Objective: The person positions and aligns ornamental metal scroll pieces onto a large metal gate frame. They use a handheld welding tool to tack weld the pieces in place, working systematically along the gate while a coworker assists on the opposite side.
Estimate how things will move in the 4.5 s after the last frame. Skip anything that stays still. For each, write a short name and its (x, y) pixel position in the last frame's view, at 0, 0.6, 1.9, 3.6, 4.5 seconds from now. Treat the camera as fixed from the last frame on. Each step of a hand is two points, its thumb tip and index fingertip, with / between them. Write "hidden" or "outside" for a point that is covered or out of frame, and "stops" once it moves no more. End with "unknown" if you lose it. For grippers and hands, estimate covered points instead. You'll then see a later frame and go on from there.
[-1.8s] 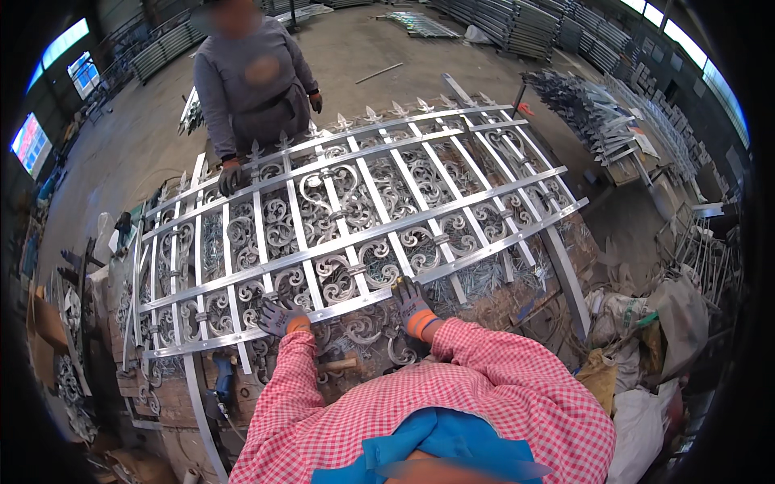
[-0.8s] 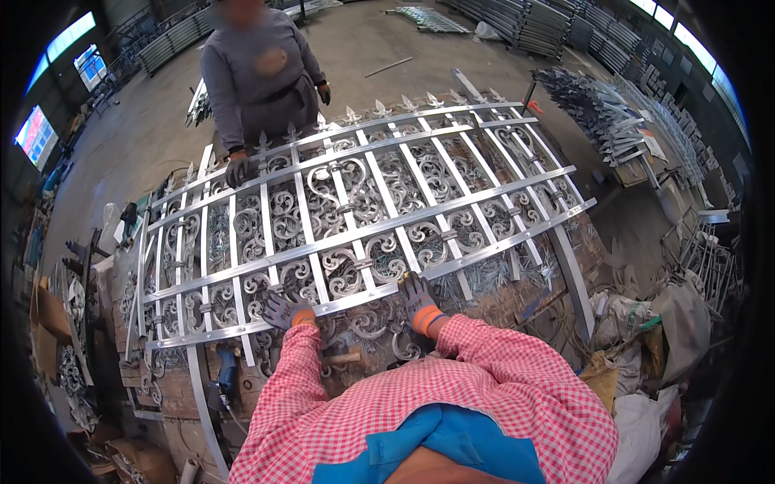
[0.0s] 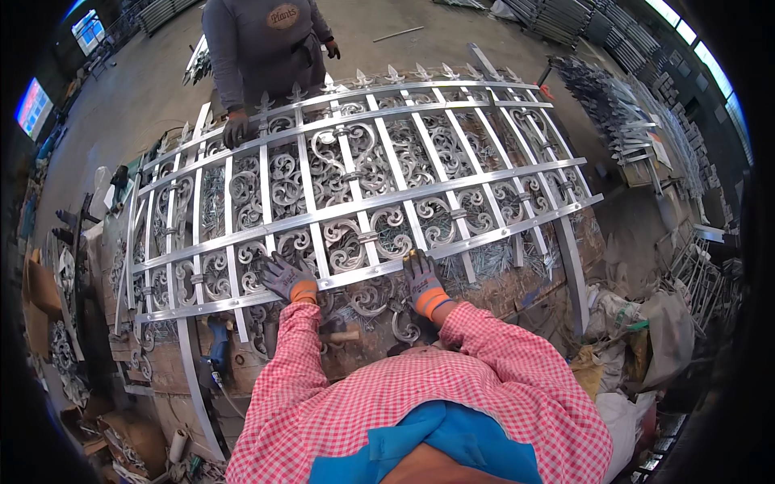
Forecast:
heart-shaped metal scroll ornament: (344, 149) (344, 149) (344, 147) (344, 146) (320, 139)
large silver metal gate frame: (352, 177) (352, 177) (352, 177) (352, 177) (307, 179)
right hand: (408, 294)/(407, 259) (363, 196)/(373, 173) (344, 188)/(362, 159) (346, 189)/(357, 177) (332, 181)/(333, 182)

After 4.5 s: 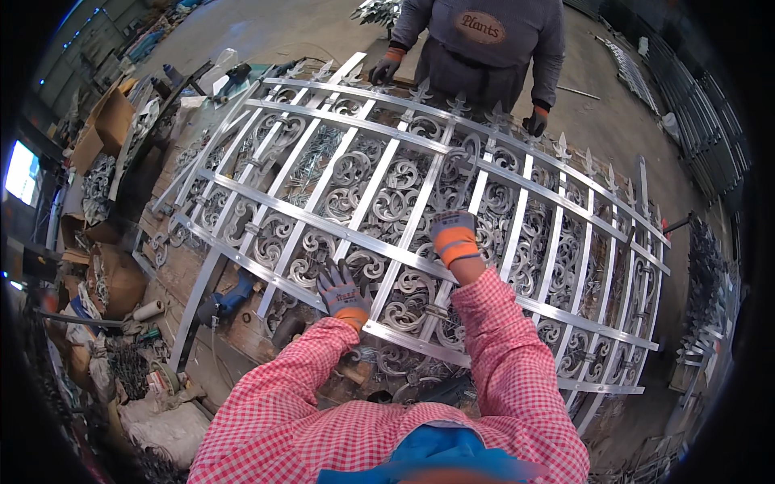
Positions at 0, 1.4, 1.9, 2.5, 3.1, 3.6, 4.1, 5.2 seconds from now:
heart-shaped metal scroll ornament: (458, 179) (526, 258) (519, 276) (514, 272) (518, 242) (511, 238) (511, 226) (512, 217)
large silver metal gate frame: (419, 208) (469, 218) stops
right hand: (441, 226)/(442, 225) (491, 303)/(504, 290) (489, 322)/(499, 308) (490, 320)/(502, 307) (507, 285)/(511, 278) (505, 268)/(512, 262) (507, 261)/(508, 259) (504, 251)/(507, 245)

